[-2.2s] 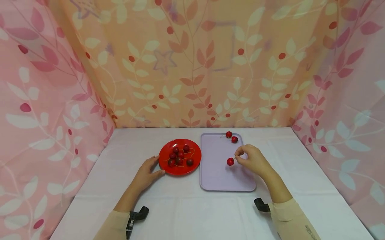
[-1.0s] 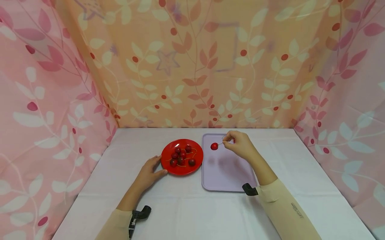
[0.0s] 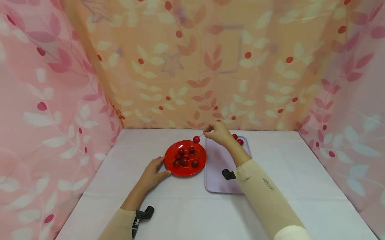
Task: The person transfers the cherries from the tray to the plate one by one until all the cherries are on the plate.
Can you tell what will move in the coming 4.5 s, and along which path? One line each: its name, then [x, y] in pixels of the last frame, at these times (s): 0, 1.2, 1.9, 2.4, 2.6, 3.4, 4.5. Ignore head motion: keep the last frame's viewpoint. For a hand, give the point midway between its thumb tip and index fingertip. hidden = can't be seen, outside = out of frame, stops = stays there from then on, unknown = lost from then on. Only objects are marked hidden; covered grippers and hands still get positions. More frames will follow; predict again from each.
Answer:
red cherry: [196, 139] [186, 148] stops
right hand: [202, 133] [192, 141] [193, 143] [195, 142] [197, 140] [208, 135] [232, 135]

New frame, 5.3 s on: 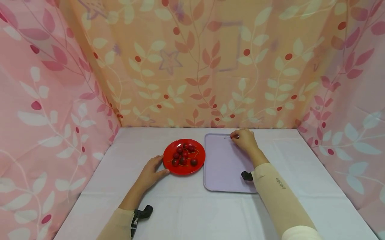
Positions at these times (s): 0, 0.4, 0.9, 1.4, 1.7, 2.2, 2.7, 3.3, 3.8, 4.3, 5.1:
red cherry: hidden hidden [238, 143] [234, 144] [227, 141] [220, 137] [212, 137] [204, 136] [196, 138] [189, 145] [191, 154]
right hand: [231, 138] [232, 138] [235, 137] [235, 136] [233, 136] [228, 136] [221, 134] [212, 131] [202, 132] [194, 138] [195, 148]

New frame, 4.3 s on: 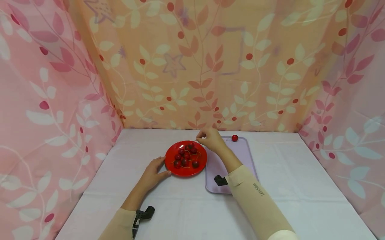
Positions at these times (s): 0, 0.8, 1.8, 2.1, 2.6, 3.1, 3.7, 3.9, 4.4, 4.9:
red cherry: [191, 146] [193, 155] stops
right hand: [196, 140] [196, 150] [198, 150] [202, 147] [211, 141] [222, 137] [227, 137] stops

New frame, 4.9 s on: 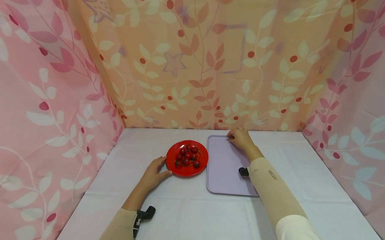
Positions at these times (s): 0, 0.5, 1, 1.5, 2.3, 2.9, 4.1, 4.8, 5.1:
red cherry: hidden hidden [232, 144] [229, 143] [222, 150] [215, 150] [196, 153] [185, 161] [183, 164]
right hand: [228, 139] [228, 139] [229, 137] [229, 138] [226, 142] [219, 141] [201, 147] [191, 157] [190, 162]

